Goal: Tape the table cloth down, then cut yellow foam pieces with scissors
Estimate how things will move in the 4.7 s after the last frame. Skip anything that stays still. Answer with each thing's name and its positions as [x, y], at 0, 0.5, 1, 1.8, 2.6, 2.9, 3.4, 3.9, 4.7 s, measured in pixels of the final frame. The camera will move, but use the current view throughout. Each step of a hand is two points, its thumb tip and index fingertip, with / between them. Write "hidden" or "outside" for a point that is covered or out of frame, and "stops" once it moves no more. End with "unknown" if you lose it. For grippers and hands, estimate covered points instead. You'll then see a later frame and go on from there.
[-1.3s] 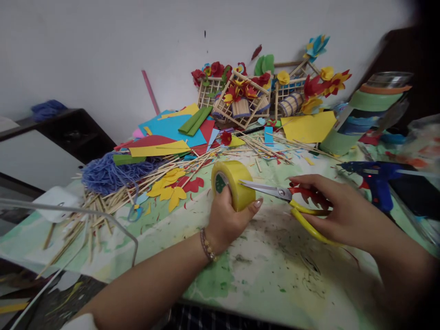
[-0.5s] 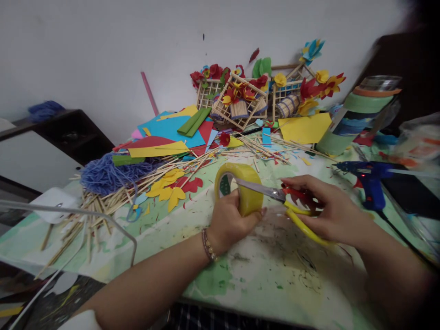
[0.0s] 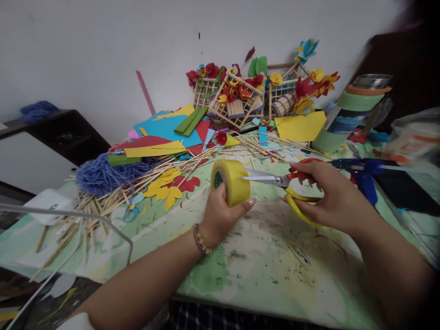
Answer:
scissors with red and yellow handles: [283, 182] [281, 184] [276, 186] [273, 186] [282, 183] [279, 185] [275, 187] [281, 184] [276, 187]
left hand: [256, 201]/[242, 193] [257, 202]/[243, 195] [256, 201]/[241, 198] [261, 208]/[243, 205] [259, 207]/[243, 202] [259, 206]/[243, 202] [258, 205]/[244, 201] [260, 209]/[242, 204] [259, 207]/[245, 202]
right hand: [289, 197]/[289, 167] [286, 199]/[284, 171] [278, 201]/[279, 174] [271, 203]/[274, 176] [285, 200]/[284, 171] [281, 203]/[280, 175] [276, 205]/[276, 177] [286, 201]/[282, 172] [276, 206]/[276, 177]

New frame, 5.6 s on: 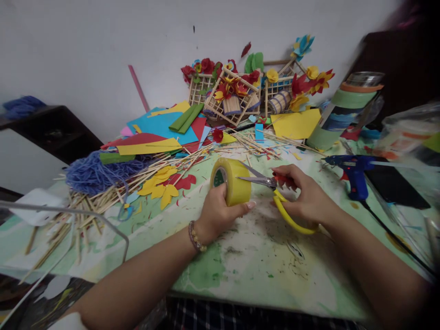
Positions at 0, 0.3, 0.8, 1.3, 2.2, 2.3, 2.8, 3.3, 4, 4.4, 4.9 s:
yellowish packing tape roll: [230, 181] [231, 181] [231, 181] [231, 181] [231, 180] [232, 180] [231, 180] [232, 180] [233, 183] [224, 179] [222, 177]
scissors with red and yellow handles: [272, 182] [277, 181] [271, 183] [270, 184] [271, 184] [271, 184] [272, 184] [273, 182] [282, 170] stops
left hand: [256, 204]/[240, 200] [257, 205]/[239, 202] [256, 205]/[242, 200] [256, 204]/[241, 199] [256, 204]/[239, 202] [256, 205]/[239, 202] [256, 205]/[241, 201] [256, 205]/[240, 201] [253, 205]/[240, 201] [253, 198]/[234, 200] [249, 193]/[234, 193]
right hand: [276, 200]/[273, 172] [281, 197]/[279, 168] [272, 202]/[272, 173] [272, 204]/[271, 175] [271, 204]/[270, 177] [271, 205]/[270, 176] [271, 203]/[271, 176] [275, 200]/[273, 171] [285, 182]/[294, 160] [284, 199]/[260, 177] [285, 217]/[253, 178]

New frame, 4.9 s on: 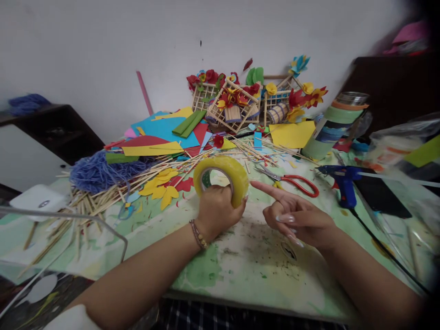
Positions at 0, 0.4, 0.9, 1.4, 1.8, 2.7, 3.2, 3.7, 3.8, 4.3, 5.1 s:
yellowish packing tape roll: [221, 181] [225, 182] [231, 184] [222, 183] [224, 183] [224, 183] [228, 184] [228, 184] [228, 185] [225, 182] [240, 208]
left hand: [246, 196]/[232, 196] [246, 201]/[235, 199] [244, 206]/[240, 204] [244, 199]/[231, 196] [245, 201]/[235, 198] [243, 198]/[233, 196] [246, 201]/[238, 200] [246, 203]/[240, 201] [245, 204]/[240, 201] [245, 199]/[233, 194] [242, 235]/[239, 211]
right hand: [278, 218]/[250, 183] [273, 210]/[253, 193] [252, 199]/[261, 202] [257, 193]/[256, 188] [254, 200]/[254, 187] [246, 196]/[254, 187] [247, 193]/[257, 189] [249, 194]/[257, 196] [250, 195]/[257, 196] [260, 195]/[265, 193] [265, 207]/[252, 196]

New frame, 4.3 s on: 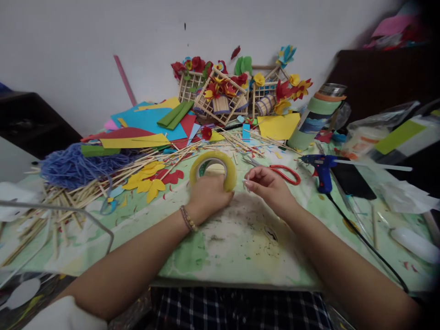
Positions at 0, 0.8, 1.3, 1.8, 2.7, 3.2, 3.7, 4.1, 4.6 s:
yellowish packing tape roll: [212, 172] [224, 195] [222, 196] [228, 189] [230, 194] [232, 194] stops
left hand: [232, 189]/[221, 184] [226, 220]/[224, 198] [229, 214]/[231, 190] [235, 207]/[226, 177] [240, 213]/[231, 183] [243, 213]/[232, 183] [245, 214]/[231, 185] [247, 214]/[234, 185] [247, 215]/[234, 183]
right hand: [243, 183]/[249, 181] [248, 194]/[235, 184] [249, 198]/[236, 194] [252, 187]/[243, 189] [249, 193]/[242, 188] [254, 184]/[252, 191] [269, 175]/[255, 170] [252, 183]/[248, 191] [256, 177]/[252, 187]

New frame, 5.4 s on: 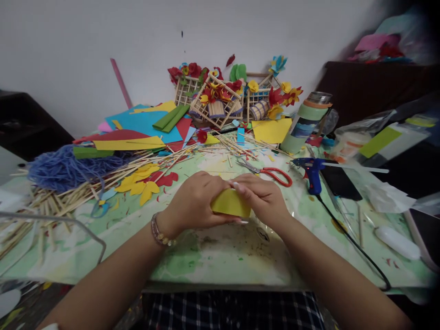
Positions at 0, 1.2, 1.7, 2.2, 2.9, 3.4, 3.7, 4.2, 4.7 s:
yellowish packing tape roll: [230, 201] [221, 189] [220, 188] [222, 192] [216, 193] [217, 193] [217, 198] [215, 202] [215, 221]
left hand: [243, 224]/[230, 192] [219, 179]/[212, 178] [217, 180]/[211, 178] [226, 192]/[225, 176] [199, 163]/[207, 171] [227, 193]/[225, 179] [228, 194]/[230, 186] [225, 185]/[226, 186] [223, 187]/[223, 192]
right hand: [235, 193]/[227, 193] [242, 178]/[245, 177] [238, 179]/[248, 189] [243, 183]/[253, 199] [250, 178]/[262, 196] [250, 184]/[241, 184] [248, 191]/[241, 181] [255, 191]/[248, 196] [229, 209]/[231, 169]

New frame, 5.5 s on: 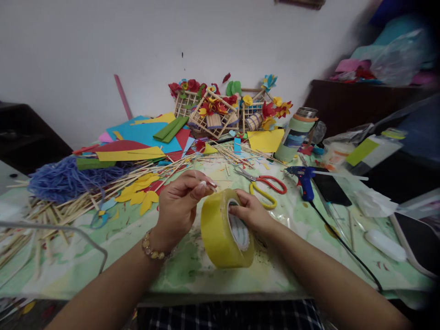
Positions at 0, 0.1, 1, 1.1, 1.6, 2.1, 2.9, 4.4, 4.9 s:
yellowish packing tape roll: [228, 229] [226, 228] [234, 203] [240, 192] [238, 196] [235, 212] [239, 220] [266, 170] [268, 174]
thin strip of clear tape: hidden hidden [163, 159] [125, 158] [115, 139] hidden hidden [158, 151] [129, 152]
left hand: [210, 187]/[210, 191] [209, 187]/[208, 191] [176, 179]/[171, 183] [160, 178]/[153, 181] [140, 147]/[137, 157] [201, 175]/[195, 169] [224, 193]/[221, 182] [174, 157]/[174, 163] [145, 150]/[147, 159]
right hand: [225, 208]/[226, 201] [225, 208]/[225, 201] [236, 190]/[239, 187] [240, 186]/[243, 185] [236, 191]/[236, 191] [235, 198]/[235, 188] [229, 205]/[229, 197] [272, 171]/[276, 168] [269, 176]/[263, 178]

